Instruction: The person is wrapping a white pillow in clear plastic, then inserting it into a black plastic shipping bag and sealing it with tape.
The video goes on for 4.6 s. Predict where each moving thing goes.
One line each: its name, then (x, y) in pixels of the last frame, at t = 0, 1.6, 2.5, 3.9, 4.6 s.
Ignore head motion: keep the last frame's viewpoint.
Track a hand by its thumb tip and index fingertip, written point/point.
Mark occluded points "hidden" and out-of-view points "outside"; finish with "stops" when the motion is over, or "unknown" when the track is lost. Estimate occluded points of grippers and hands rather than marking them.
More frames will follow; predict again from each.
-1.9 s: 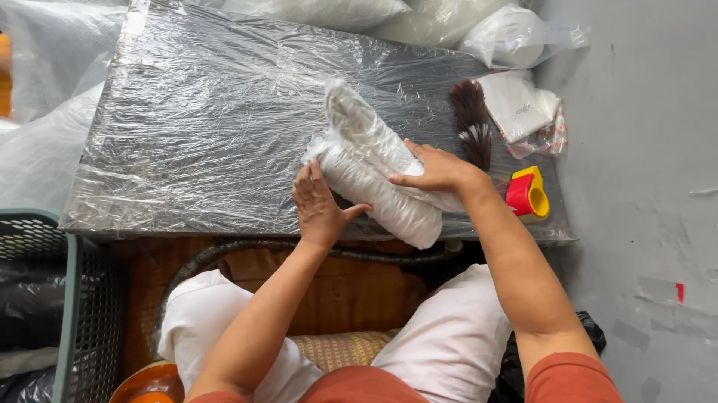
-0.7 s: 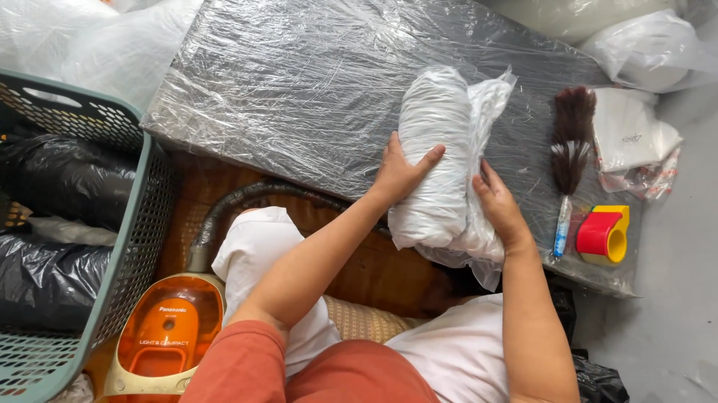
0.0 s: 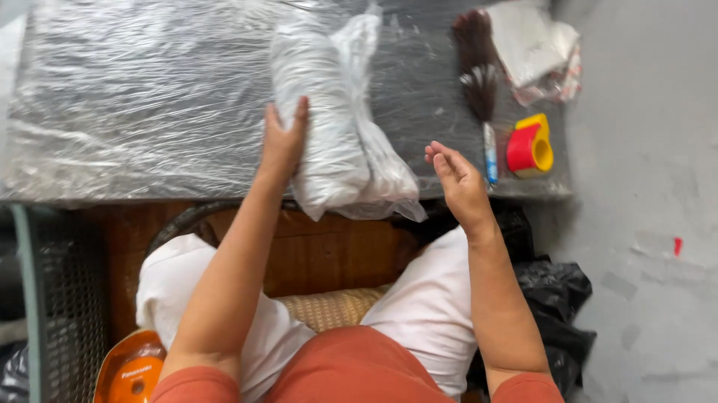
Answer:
white rolled pillow in clear plastic: (331, 123) (322, 132) (323, 198) stops
black plastic shipping bag: (550, 308) (529, 305) (258, 120) (228, 84) (270, 84)
left hand: (319, 93)/(277, 102) (310, 137)/(298, 135) (255, 106)/(272, 113) (218, 116)/(215, 92) (250, 125)/(247, 105)
right hand: (437, 158)/(432, 145) (580, 331)/(582, 327) (325, 155)/(352, 99) (296, 191)/(284, 103) (389, 33)/(344, 53)

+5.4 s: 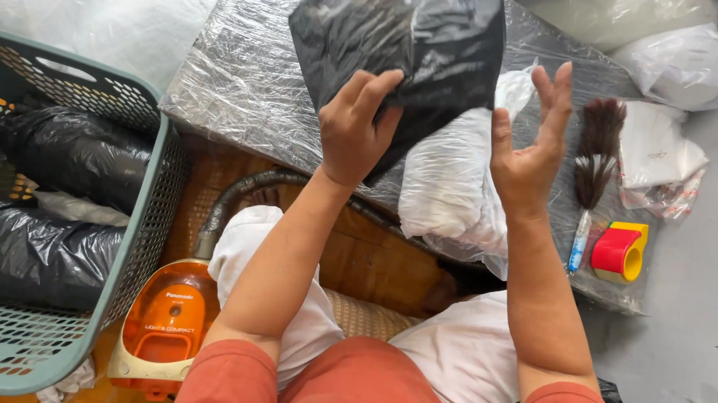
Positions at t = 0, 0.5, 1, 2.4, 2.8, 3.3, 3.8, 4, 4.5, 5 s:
white rolled pillow in clear plastic: (458, 185) (463, 155) (478, 197) (426, 243) (441, 239) (437, 197) (442, 207) (436, 207) (457, 175) (448, 171)
black plastic shipping bag: (398, 62) (329, 69) (321, 82) (419, 66) (456, 65) (505, 56) (490, 81) (476, 96) (468, 84) (463, 92)
left hand: (394, 103)/(397, 75) (395, 88)/(394, 75) (385, 84)/(387, 73) (456, 209)/(470, 172) (453, 192)/(427, 125) (473, 174)/(444, 79) (459, 186)/(429, 108) (446, 190)/(413, 124) (457, 152)/(428, 140) (450, 183)/(416, 142)
right hand: (496, 111)/(566, 71) (479, 182)/(504, 155) (516, 244)/(514, 198) (446, 278)/(490, 209) (442, 267)/(552, 215) (434, 207)/(513, 157) (510, 173)/(506, 156) (498, 182)/(502, 161) (535, 176)/(522, 169) (508, 209)/(508, 186)

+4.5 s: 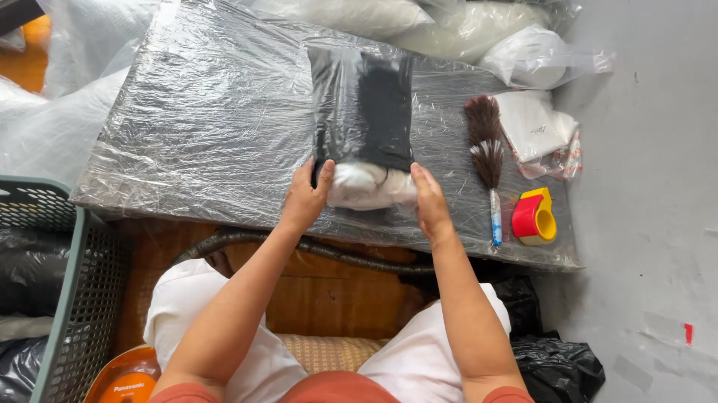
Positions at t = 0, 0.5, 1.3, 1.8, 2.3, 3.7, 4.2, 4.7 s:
black plastic shipping bag: (362, 109) (361, 116) (364, 114) (364, 119) (365, 124) (359, 118) (365, 110) (365, 110)
left hand: (335, 163)/(320, 162) (340, 192)/(310, 167) (343, 191)/(311, 143) (340, 187)/(333, 170) (344, 188)/(335, 174) (344, 185)/(341, 161) unknown
right hand: (416, 165)/(410, 163) (408, 200)/(406, 181) (391, 195)/(409, 202) (393, 190)/(398, 180) (378, 205)/(380, 178) (509, 250)/(510, 240) (509, 338)/(512, 359) (567, 368)/(563, 372)

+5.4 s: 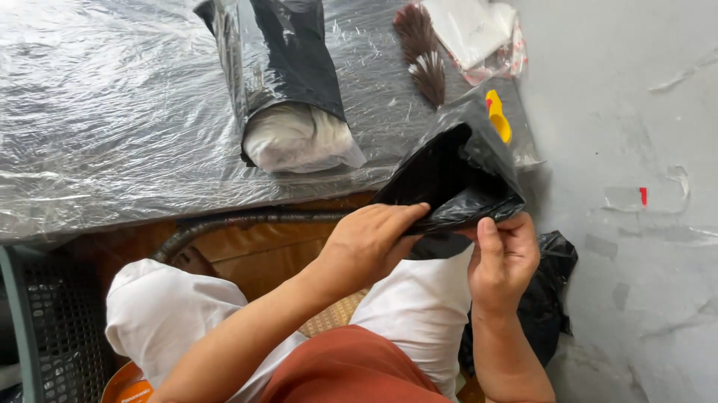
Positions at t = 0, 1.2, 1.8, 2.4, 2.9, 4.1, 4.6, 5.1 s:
black plastic shipping bag: (280, 56) (280, 56) (280, 56) (280, 56) (280, 56) (242, 25) (221, 9) (217, 5)
black plastic shipping bag: (460, 174) (351, 241) (301, 163) (305, 177) (301, 172) (309, 132) (292, 121) (290, 127)
left hand: (422, 231)/(433, 207) (265, 178)/(268, 181) (228, 91)/(229, 95) (234, 121)/(235, 151) (231, 132)/(232, 141) (216, 109)/(223, 117) (197, 103)/(206, 110) (193, 103)/(202, 109)
right hand: (489, 219)/(486, 227) (359, 169)/(357, 175) (338, 92)/(338, 91) (336, 111)/(327, 125) (339, 130)/(335, 138) (384, 164)/(374, 173) (383, 164)/(372, 173) (386, 157)/(373, 168)

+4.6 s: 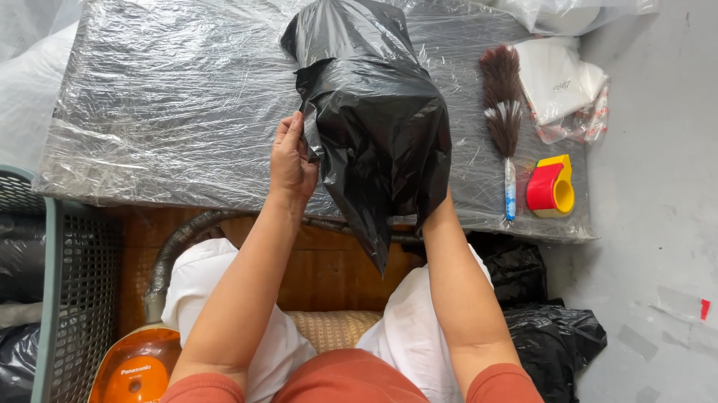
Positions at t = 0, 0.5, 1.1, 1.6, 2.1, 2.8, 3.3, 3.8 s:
black plastic shipping bag: (350, 31) (355, 32) (357, 42) (351, 50) (353, 86) (353, 86) (357, 97) (331, 103)
black plastic shipping bag: (376, 151) (371, 156) (361, 171) (359, 176) (361, 196) (366, 220) (364, 223) (398, 187)
left hand: (294, 115)/(299, 123) (289, 113)/(295, 121) (291, 116)/(295, 120) (289, 113)/(291, 118) (306, 136)/(307, 124) (308, 129)/(308, 131) (308, 146)/(310, 156) (296, 124)/(301, 144)
right hand: (447, 212)/(432, 217) (452, 206)/(434, 211) (423, 159)/(403, 166) (410, 135)/(391, 145) (434, 131)/(417, 122) (418, 141)/(415, 145) (411, 156)/(398, 152) (412, 149)/(407, 156)

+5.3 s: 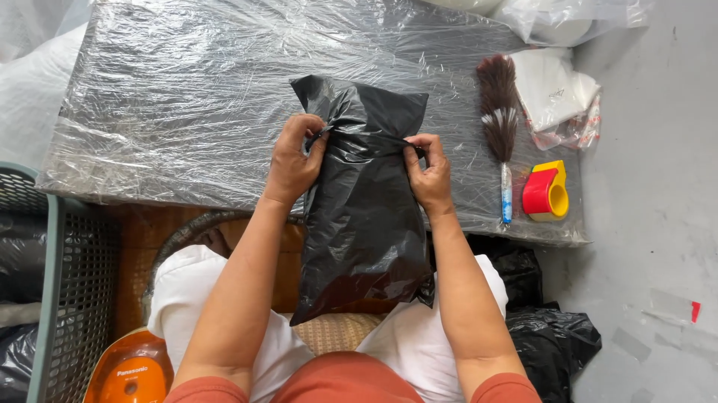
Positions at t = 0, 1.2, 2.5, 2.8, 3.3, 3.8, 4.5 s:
black plastic shipping bag: (365, 103) (355, 109) (366, 204) (357, 208) (392, 273) (348, 296) (332, 266)
black plastic shipping bag: (363, 229) (366, 222) (362, 214) (353, 219) (381, 243) (381, 242) (364, 235)
left hand: (324, 134)/(321, 132) (319, 123)/(312, 150) (298, 237)/(297, 215) (318, 220)/(288, 205) (347, 249)/(333, 219) (378, 264)/(353, 224) (365, 253)/(374, 228)
right hand: (404, 148)/(407, 145) (414, 140)/(415, 159) (396, 245)/(402, 207) (413, 252)/(399, 228) (405, 197)/(407, 187) (387, 195)/(395, 182) (388, 183)/(383, 175)

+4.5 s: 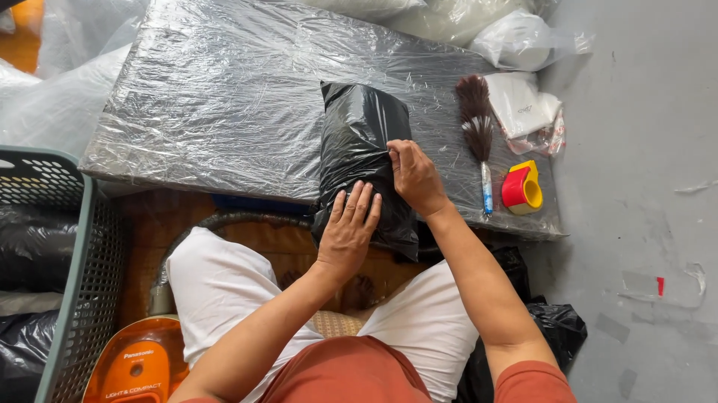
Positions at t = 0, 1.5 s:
left hand: (371, 223)/(379, 194) (373, 207)/(378, 183)
right hand: (389, 154)/(386, 148) (401, 165)/(390, 151)

